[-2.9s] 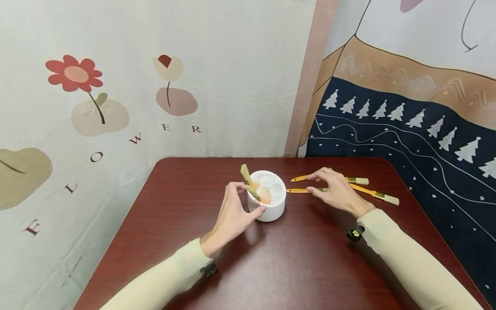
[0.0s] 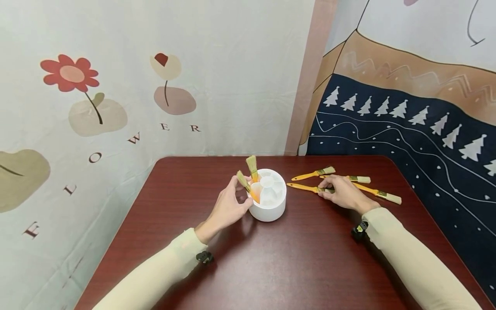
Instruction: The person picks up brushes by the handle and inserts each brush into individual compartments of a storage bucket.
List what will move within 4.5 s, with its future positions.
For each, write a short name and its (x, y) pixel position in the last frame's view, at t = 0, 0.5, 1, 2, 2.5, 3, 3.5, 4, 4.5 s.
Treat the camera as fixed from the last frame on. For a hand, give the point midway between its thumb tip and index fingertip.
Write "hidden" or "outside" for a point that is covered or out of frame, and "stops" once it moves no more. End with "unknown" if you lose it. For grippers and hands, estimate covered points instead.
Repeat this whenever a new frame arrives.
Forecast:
orange-handled paintbrush: (313, 189) (313, 186) (315, 183) (312, 175) (312, 174) (311, 174) (309, 172) (303, 171) (294, 173)
left hand: (243, 190) (244, 188) (244, 189) (248, 201) (247, 200) stops
right hand: (313, 192) (312, 189) (313, 183) (310, 174) (309, 173) (309, 171) (306, 168) (301, 167) (291, 170)

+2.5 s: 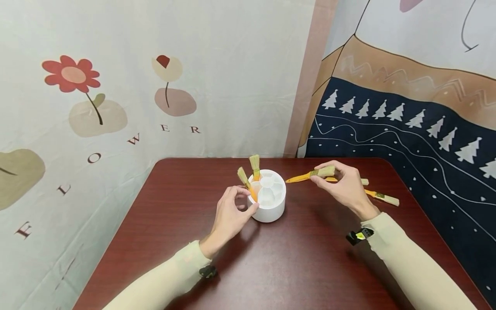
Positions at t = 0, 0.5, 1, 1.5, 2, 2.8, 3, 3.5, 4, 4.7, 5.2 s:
orange-handled paintbrush: (311, 175) (310, 175) (308, 173) (302, 172) (293, 174) (281, 177) (278, 178) (272, 184) (266, 190) (261, 196) (259, 198)
right hand: (308, 174) (309, 172) (305, 169) (300, 168) (291, 171) (276, 177) (273, 180) (266, 186) (261, 193) (255, 202) (253, 205)

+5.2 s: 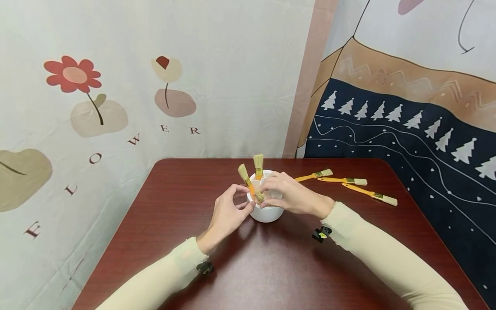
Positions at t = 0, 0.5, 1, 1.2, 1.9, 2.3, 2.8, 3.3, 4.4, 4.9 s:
orange-handled paintbrush: (260, 198) (258, 199) (258, 200) (257, 200) (254, 199) (253, 198) (251, 197) (250, 196) (250, 194) (248, 191)
orange-handled paintbrush: (259, 170) (259, 170) (259, 170) (261, 170) (264, 169) (267, 169) (269, 170) (270, 170) (271, 171) (275, 173)
orange-handled paintbrush: (248, 181) (248, 181) (248, 181) (248, 180) (250, 177) (251, 175) (253, 174) (253, 174) (255, 173) (258, 172)
right hand: (253, 204) (252, 203) (255, 200) (261, 197) (281, 188) (288, 187) (297, 184) (305, 179) (315, 176) (313, 175)

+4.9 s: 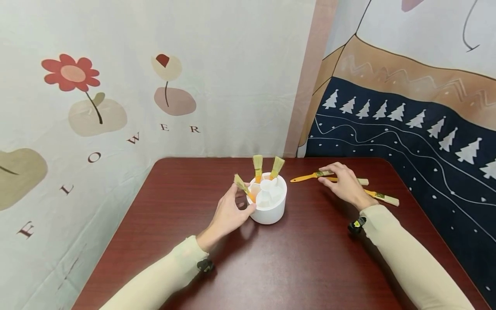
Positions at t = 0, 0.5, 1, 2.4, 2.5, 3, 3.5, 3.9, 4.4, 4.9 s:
right hand: (314, 174) (310, 175) (307, 178) (306, 176) (306, 176) (305, 178) (302, 178) (301, 178) (300, 175) (305, 170)

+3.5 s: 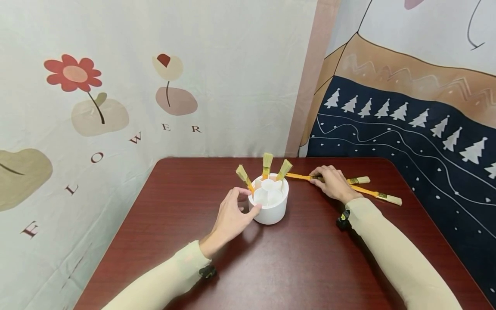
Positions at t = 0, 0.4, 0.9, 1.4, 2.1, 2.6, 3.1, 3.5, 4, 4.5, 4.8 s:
orange-handled paintbrush: (311, 178) (310, 176) (308, 176) (310, 172) (314, 171) (317, 171) (312, 172) (304, 172) (284, 175) (271, 177) (264, 183)
right hand: (303, 178) (302, 178) (301, 175) (306, 170) (311, 168) (314, 168) (308, 171) (301, 171) (284, 175) (269, 180) (260, 184)

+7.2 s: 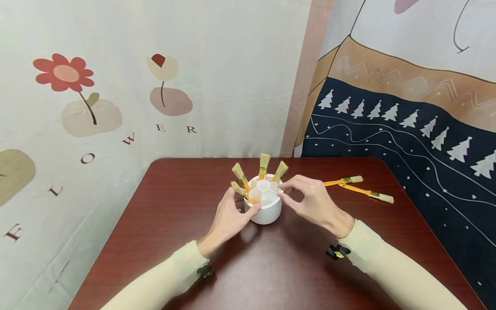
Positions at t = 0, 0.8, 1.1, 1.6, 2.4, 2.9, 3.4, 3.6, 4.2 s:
orange-handled paintbrush: (342, 181) (342, 181) (342, 181) (342, 181) (344, 179) (344, 180) (340, 181) (338, 182) (328, 182)
right hand: (273, 194) (305, 182) (314, 181) (322, 183) (321, 188) (320, 189) (316, 191) stops

